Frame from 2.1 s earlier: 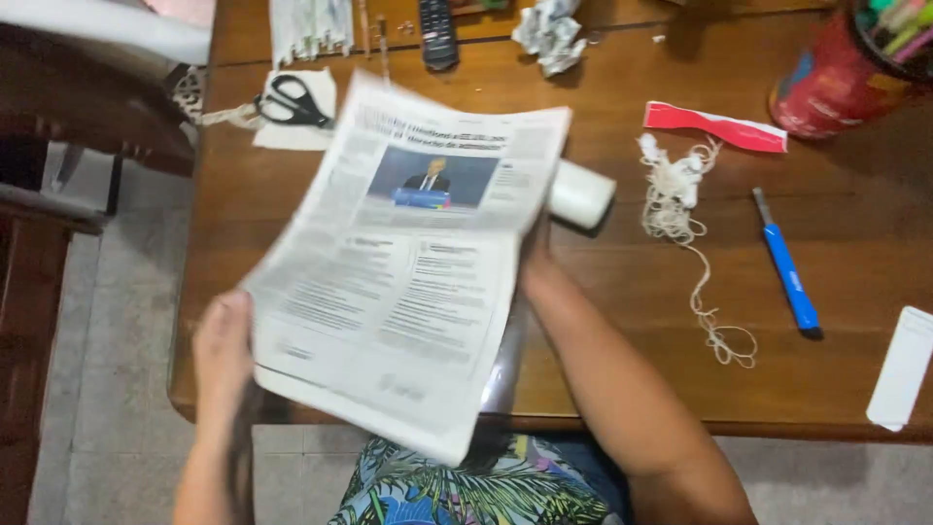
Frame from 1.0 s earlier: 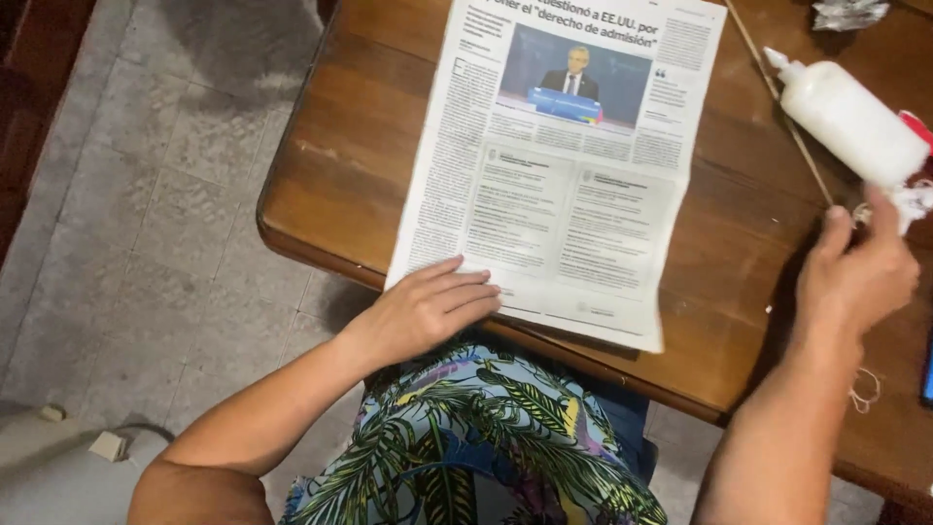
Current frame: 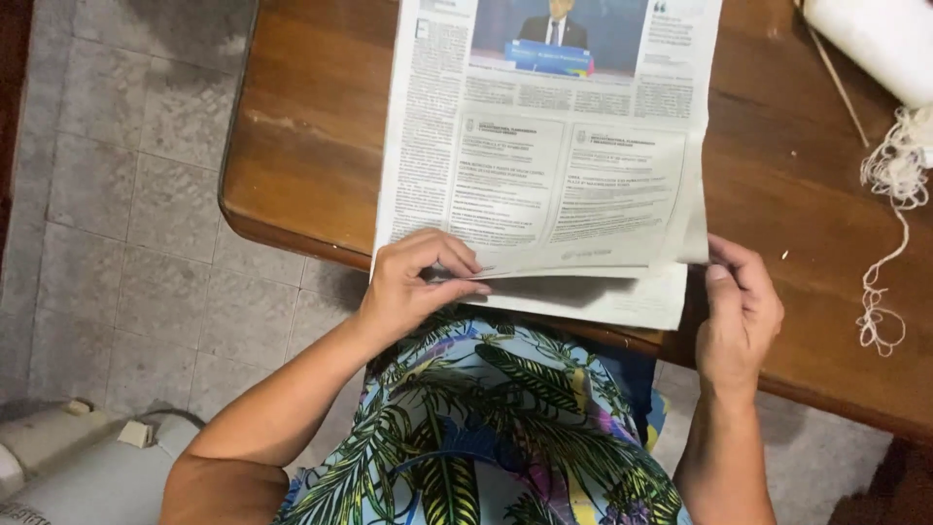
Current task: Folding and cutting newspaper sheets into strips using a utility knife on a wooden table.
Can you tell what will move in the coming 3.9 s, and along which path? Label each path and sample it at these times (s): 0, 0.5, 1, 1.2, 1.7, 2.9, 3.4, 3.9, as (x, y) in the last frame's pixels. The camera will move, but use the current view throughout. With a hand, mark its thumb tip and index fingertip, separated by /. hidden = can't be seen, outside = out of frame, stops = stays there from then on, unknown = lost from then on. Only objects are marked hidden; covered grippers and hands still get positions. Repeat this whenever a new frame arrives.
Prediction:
newspaper sheet with photo of a man at a podium: (547, 124) (547, 124) (530, 143) (467, 110) (303, 117) (363, 225) (695, 105) (634, 190)
newspaper sheet with purple El Diario advert: (605, 302) (691, 264) (691, 251) (670, 161) (587, 157) outside stops
left hand: (484, 284)/(469, 276) (397, 163)/(375, 125) (395, 109)/(395, 106) (311, 96)/(315, 102) (113, 131)/(90, 96) (514, 329)/(494, 313) (430, 318)/(453, 346) (454, 225)/(441, 196)
right hand: (713, 265)/(702, 239) (699, 256)/(703, 224) (679, 205)/(716, 156) (707, 208)/(722, 172) (706, 140)/(744, 57) (666, 75)/(591, 99) outside (735, 264)/(759, 249)

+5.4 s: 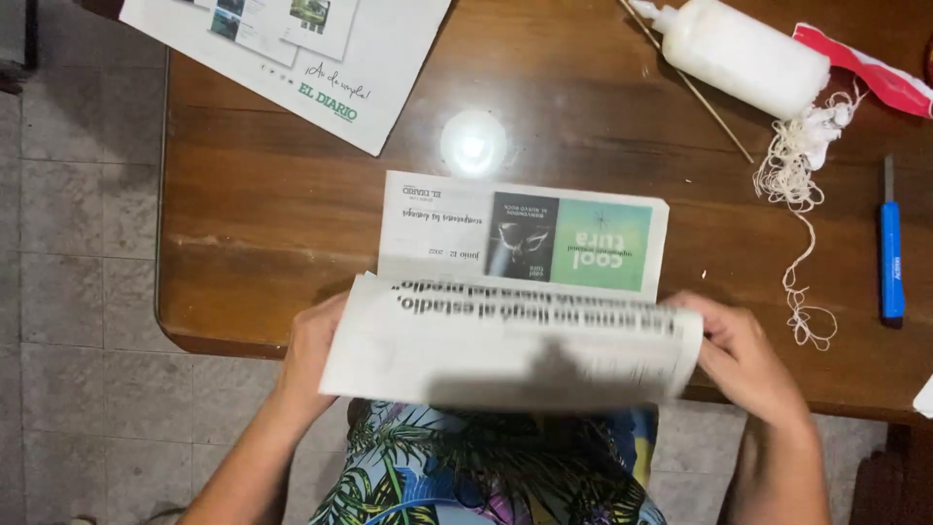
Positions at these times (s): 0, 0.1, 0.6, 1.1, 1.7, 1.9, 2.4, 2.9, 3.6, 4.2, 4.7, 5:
newspaper sheet with photo of a man at a podium: (513, 306) (521, 285) (522, 276) (514, 307) (522, 309) (529, 269) (531, 222) (516, 228) (516, 216) (519, 224) (527, 213) (535, 221)
left hand: (376, 328)/(371, 321) (379, 316)/(373, 274) (402, 281)/(364, 209) (419, 223)/(396, 177) (428, 251)/(424, 213) (418, 208)/(408, 207) (398, 288)/(419, 280) (542, 343)/(554, 318) (569, 320)/(571, 307) (575, 320)/(567, 312) (575, 304)/(579, 300) (581, 304)/(583, 301)
right hand: (671, 338)/(650, 321) (664, 332)/(664, 309) (632, 329)/(683, 273) (616, 314)/(646, 235) (597, 257)/(614, 236) (684, 221)/(671, 215) (640, 326)/(625, 309) (607, 359)/(607, 317) (602, 365)/(604, 317) (628, 319)/(627, 300) (642, 303)/(659, 270) (644, 305)/(649, 280)

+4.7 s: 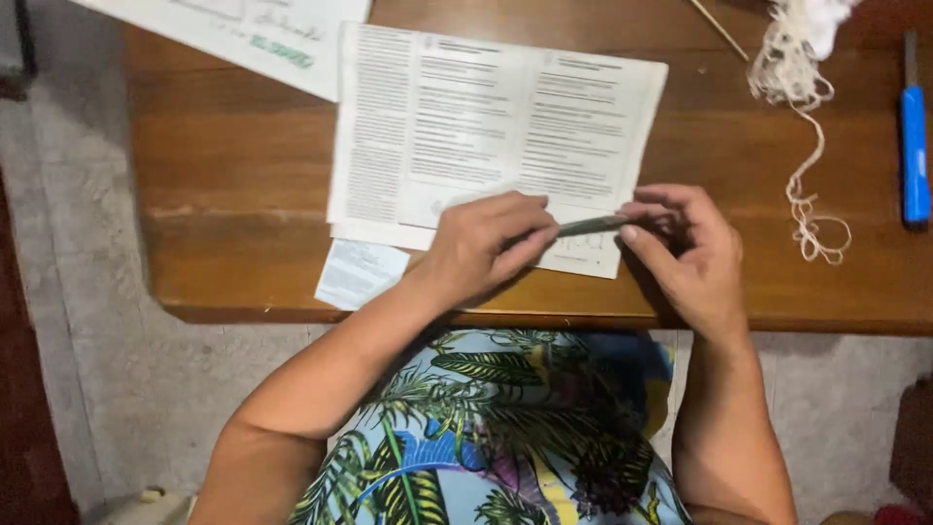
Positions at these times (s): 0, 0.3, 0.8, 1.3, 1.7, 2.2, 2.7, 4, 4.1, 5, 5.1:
newspaper sheet with photo of a man at a podium: (493, 146) (499, 153) (498, 150) (488, 154) (488, 153) (494, 150) (487, 152) (500, 165) (505, 192) (508, 166) (475, 134)
left hand: (551, 238)/(555, 233) (556, 236)/(558, 233) (555, 243)/(556, 237) (549, 248)/(548, 240) (546, 250)/(546, 241) (550, 243)/(549, 237) (545, 248)/(544, 241) (548, 292)/(546, 283) (550, 318)/(543, 308) (339, 100)/(348, 98) (270, 17)/(296, 0)
right hand: (622, 229)/(638, 191) (624, 231)/(628, 203) (601, 239)/(608, 227) (599, 265)/(602, 251) (602, 267)/(608, 257) (619, 238)/(641, 223) (615, 235)/(639, 217) (615, 231)/(607, 209) (571, 206)/(581, 158) (578, 134)/(613, 116) (556, 160)/(593, 123)

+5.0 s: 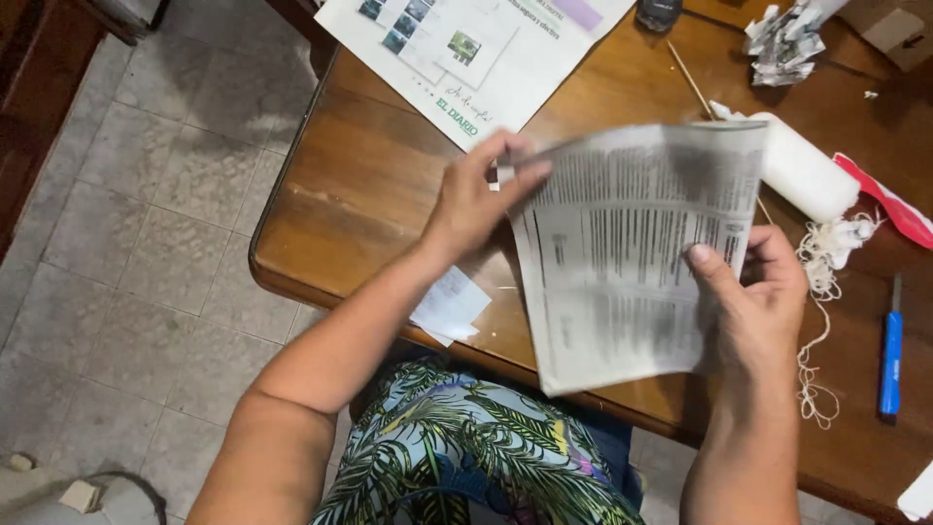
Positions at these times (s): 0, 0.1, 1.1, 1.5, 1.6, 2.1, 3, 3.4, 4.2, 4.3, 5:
newspaper sheet with photo of a man at a podium: (639, 255) (640, 227) (623, 323) (620, 325) (613, 328) (619, 335) (618, 339) (562, 279) (578, 254) (579, 258) (592, 248)
left hand: (542, 167)/(535, 166) (557, 107)/(558, 100) (608, 218)/(619, 173) (608, 221)/(610, 178) (605, 222)/(610, 177) (613, 221)/(621, 180) (615, 217)/(627, 183) (626, 143)/(658, 115) (709, 216)/(707, 212) (710, 223)/(713, 219) (707, 218)/(707, 211)
right hand: (694, 252)/(721, 249) (683, 264)/(711, 249) (767, 315)/(833, 316) (767, 314)/(825, 321) (767, 314)/(821, 322) (766, 321)/(817, 331) (774, 317)/(820, 339) (705, 328)/(734, 332) (653, 356)/(655, 346) (651, 360)/(656, 349) (658, 357)/(682, 324)

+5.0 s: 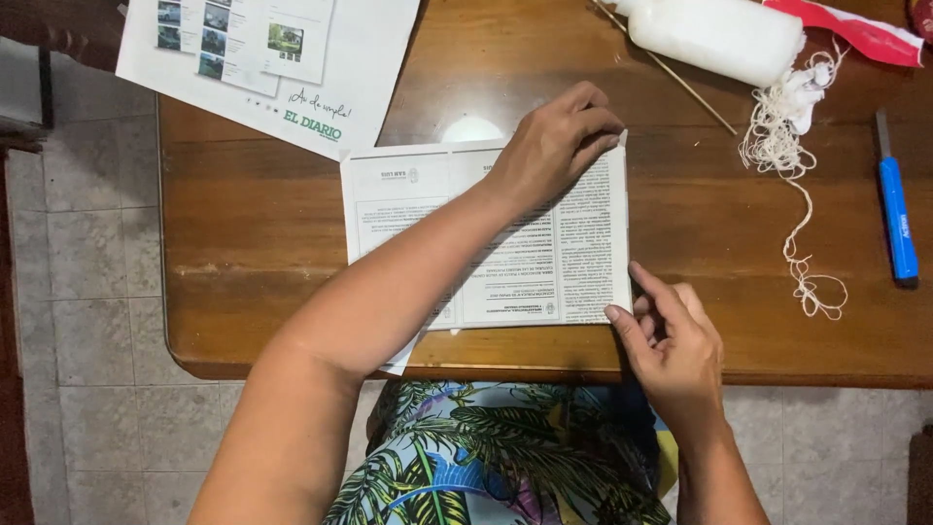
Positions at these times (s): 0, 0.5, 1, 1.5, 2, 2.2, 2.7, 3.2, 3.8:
left hand: (620, 139)/(618, 130) (612, 136)/(612, 131) (593, 190)/(609, 173) (551, 296)/(556, 241) (433, 323)/(421, 261) (417, 321)/(420, 272) (520, 365)/(513, 334) (411, 357)/(410, 331) (355, 359)/(347, 361)
right hand: (615, 315)/(632, 267) (550, 276)/(578, 215) (541, 284)/(574, 217) (549, 275)/(574, 214) (501, 323)/(578, 210) (506, 321)/(575, 215) (526, 326)/(556, 219) (579, 322)/(581, 242) (628, 323)/(617, 255)

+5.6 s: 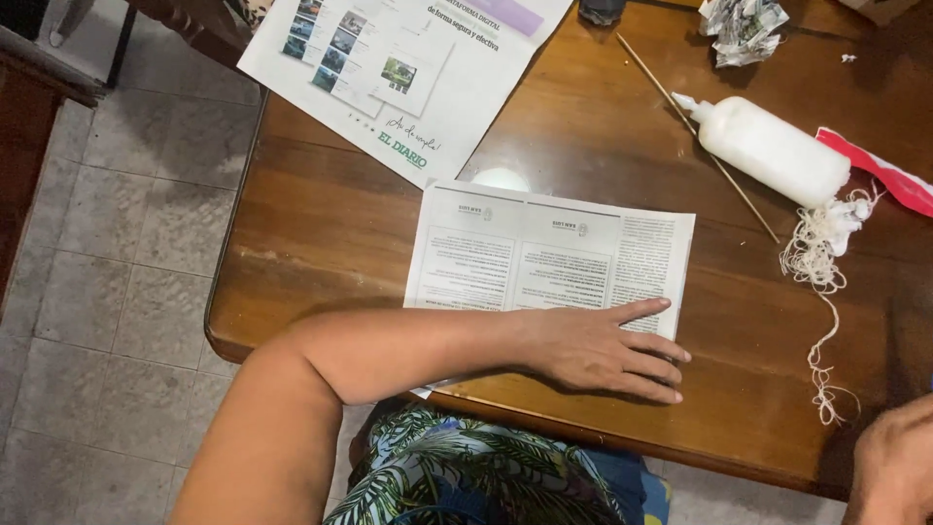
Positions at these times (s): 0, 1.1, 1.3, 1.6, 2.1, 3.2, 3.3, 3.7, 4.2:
blue utility knife: hidden (746, 397) (736, 403) (716, 404) (709, 402) (661, 398) (654, 398) (610, 390) (578, 381)
left hand: (632, 379)/(681, 398) (649, 385)/(687, 400) (655, 382)/(694, 400) (650, 379)/(696, 333) (655, 379)/(701, 320) (665, 374)/(704, 318) (665, 375)/(703, 319) (651, 379)/(697, 322) (648, 372)/(693, 317)

